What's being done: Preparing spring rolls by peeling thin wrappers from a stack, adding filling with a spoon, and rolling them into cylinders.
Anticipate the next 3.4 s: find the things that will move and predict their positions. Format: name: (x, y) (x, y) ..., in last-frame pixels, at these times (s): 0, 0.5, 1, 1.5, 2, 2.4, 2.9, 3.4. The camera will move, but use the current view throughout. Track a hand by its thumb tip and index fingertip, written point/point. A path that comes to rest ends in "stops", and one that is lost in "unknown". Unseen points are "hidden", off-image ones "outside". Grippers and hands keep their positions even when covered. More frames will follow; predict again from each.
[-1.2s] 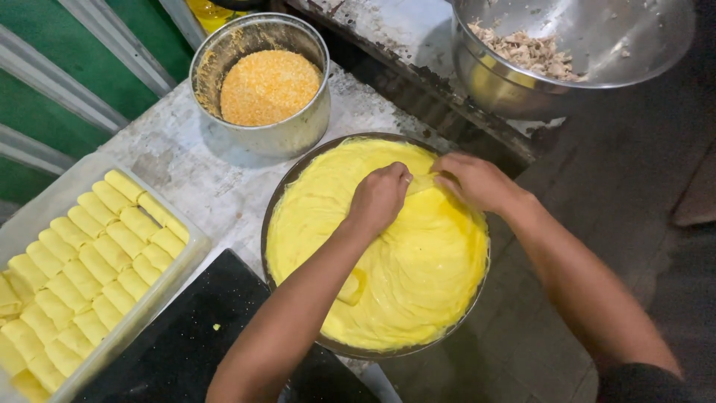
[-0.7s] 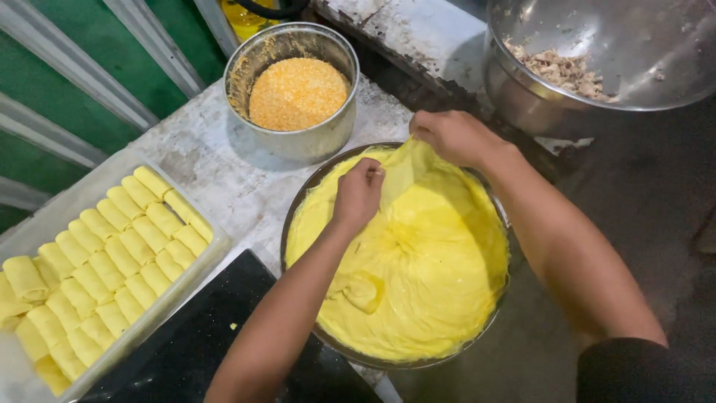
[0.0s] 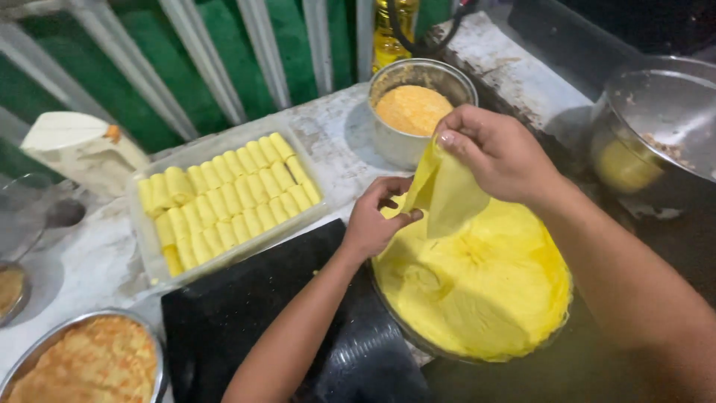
thin yellow spring roll wrapper: (445, 188) (308, 295) (259, 380) (300, 376) (253, 321) (271, 371) stops
left hand: (423, 214)/(408, 183) (237, 288)/(244, 283) (243, 359)/(249, 353) (253, 402)/(253, 374) (192, 341)/(202, 333) outside outside outside
right hand: (443, 133)/(440, 135) (357, 269)/(352, 276) (261, 348)/(261, 330) (264, 366)/(263, 378) (258, 317)/(247, 316) outside/(313, 396) (280, 319)/(282, 322) (95, 351)/(54, 359)

